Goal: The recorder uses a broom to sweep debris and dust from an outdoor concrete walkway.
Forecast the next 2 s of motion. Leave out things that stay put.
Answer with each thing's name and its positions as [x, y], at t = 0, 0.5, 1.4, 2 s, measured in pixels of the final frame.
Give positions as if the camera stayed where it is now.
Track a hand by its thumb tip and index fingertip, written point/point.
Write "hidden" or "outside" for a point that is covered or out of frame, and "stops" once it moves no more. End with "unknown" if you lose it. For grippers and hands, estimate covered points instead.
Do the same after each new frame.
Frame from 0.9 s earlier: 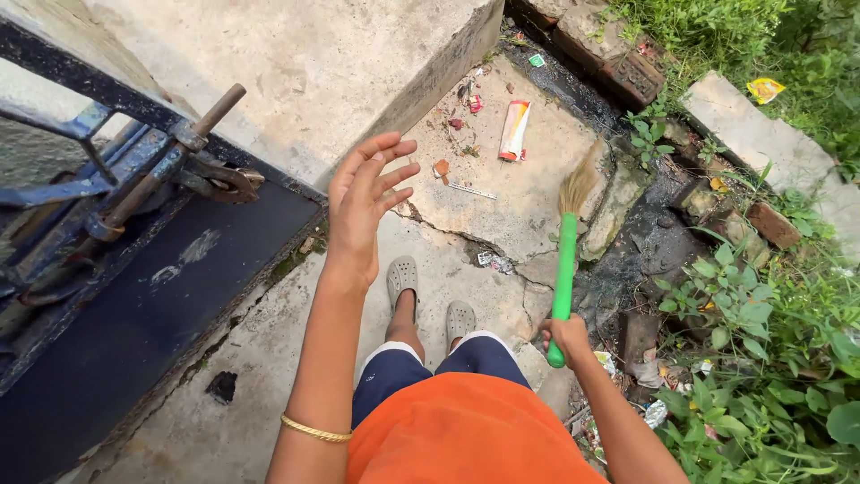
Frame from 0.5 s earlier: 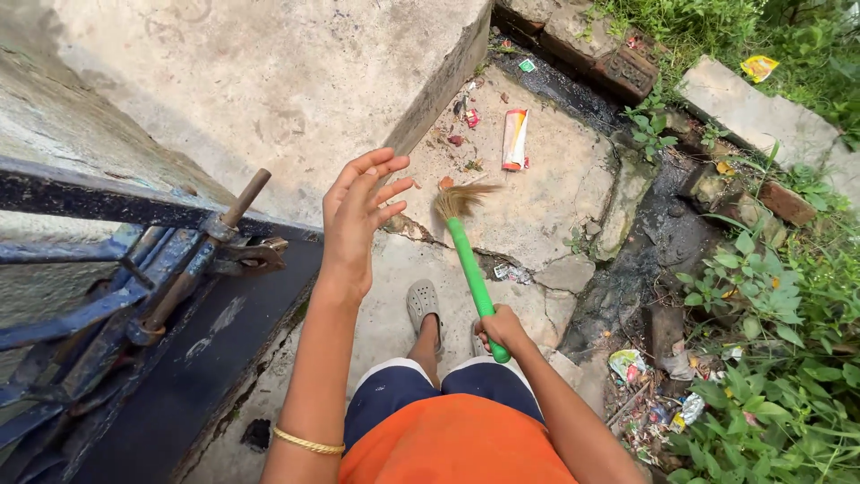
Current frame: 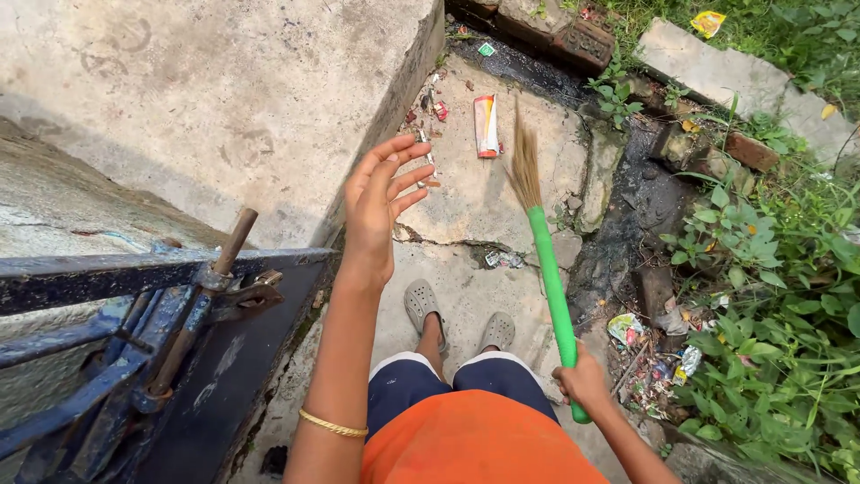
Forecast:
grass broom with green handle: [546, 250] [452, 270] [592, 181] [537, 145]
white and orange wrapper: [486, 126] [486, 126] [486, 126] [477, 99]
left hand: [389, 157]/[409, 140] [387, 166]/[406, 150] [497, 41]/[511, 35] outside
right hand: [557, 371]/[566, 340] [477, 337]/[479, 337] [595, 268]/[597, 255] [596, 203]/[577, 185]

